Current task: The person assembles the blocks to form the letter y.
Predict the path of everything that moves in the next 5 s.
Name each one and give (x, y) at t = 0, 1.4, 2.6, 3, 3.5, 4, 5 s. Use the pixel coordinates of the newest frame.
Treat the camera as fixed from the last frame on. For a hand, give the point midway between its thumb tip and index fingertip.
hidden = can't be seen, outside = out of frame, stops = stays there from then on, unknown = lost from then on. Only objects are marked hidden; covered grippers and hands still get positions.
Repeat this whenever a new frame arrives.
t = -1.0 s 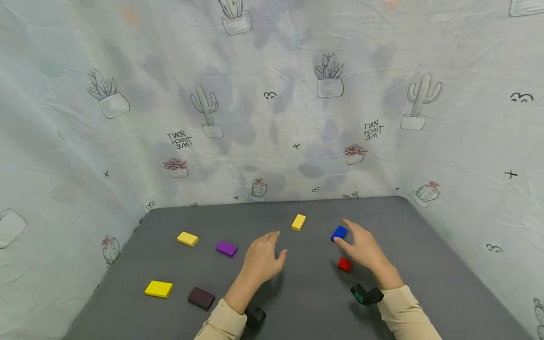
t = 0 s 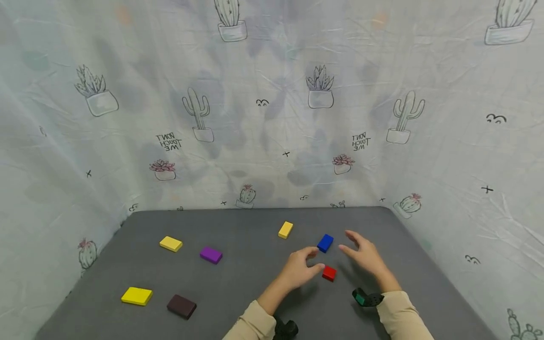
left hand: (320, 259) (330, 270) stops
right hand: (342, 240) (327, 241) (324, 242) stops

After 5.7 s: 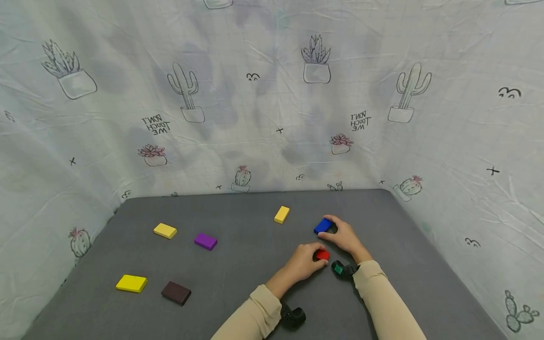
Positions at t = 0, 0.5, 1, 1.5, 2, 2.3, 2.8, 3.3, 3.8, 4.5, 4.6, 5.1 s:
small red block: (323, 255) (321, 254) (318, 251) (307, 251) (293, 248) (285, 248) (274, 247) (268, 245) (266, 244) stops
blue block: (323, 226) (323, 225) (323, 226) (321, 229) (314, 231) (306, 232) (293, 232) (282, 229) (275, 228) stops
left hand: (326, 259) (325, 256) (321, 254) (311, 253) (295, 250) (287, 249) (276, 248) (269, 246) (267, 245) stops
right hand: (320, 226) (320, 226) (321, 226) (319, 228) (311, 231) (303, 232) (289, 232) (279, 230) (272, 227) stops

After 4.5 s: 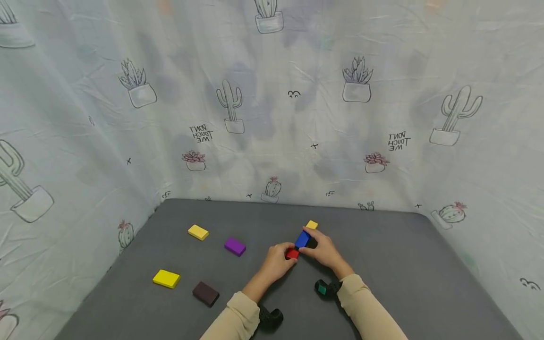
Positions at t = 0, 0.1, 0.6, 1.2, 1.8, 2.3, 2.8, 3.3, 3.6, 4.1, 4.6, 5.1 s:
left hand: (294, 255) (294, 254) (294, 252) (294, 251) (296, 247) (298, 247) (298, 247) (291, 249) (274, 256) (240, 263) (203, 279) (196, 293)

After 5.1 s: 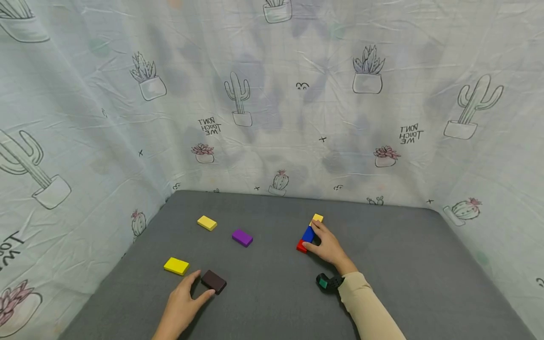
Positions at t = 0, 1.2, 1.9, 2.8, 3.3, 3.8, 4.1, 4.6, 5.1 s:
dark brown block: (213, 281) (213, 282) (209, 274) (212, 271) (229, 269) (242, 263) (248, 256) (267, 244) (281, 234)
left hand: (203, 283) (208, 286) (204, 278) (207, 275) (223, 272) (237, 265) (244, 259) (264, 246) (278, 236)

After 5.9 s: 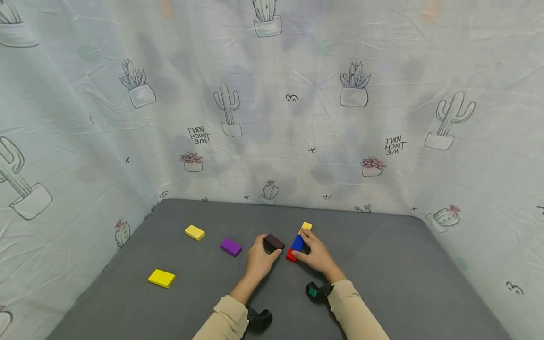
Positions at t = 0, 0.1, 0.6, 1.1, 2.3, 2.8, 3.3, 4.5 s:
left hand: (271, 244) (272, 245) (273, 246) (274, 248) (276, 250) (277, 251) (276, 251) (259, 245)

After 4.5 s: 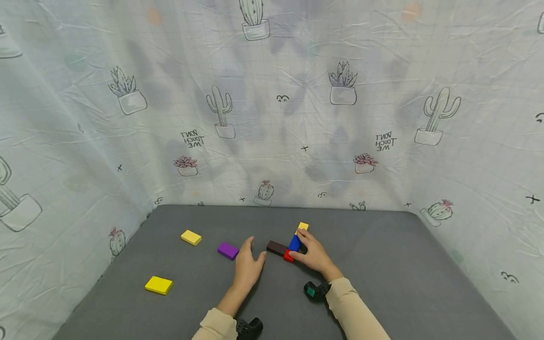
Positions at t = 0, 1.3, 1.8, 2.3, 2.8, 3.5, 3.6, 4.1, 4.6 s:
left hand: (256, 246) (221, 253) (221, 253) (222, 253) (221, 252) (221, 253) (221, 253) (222, 252) (226, 249)

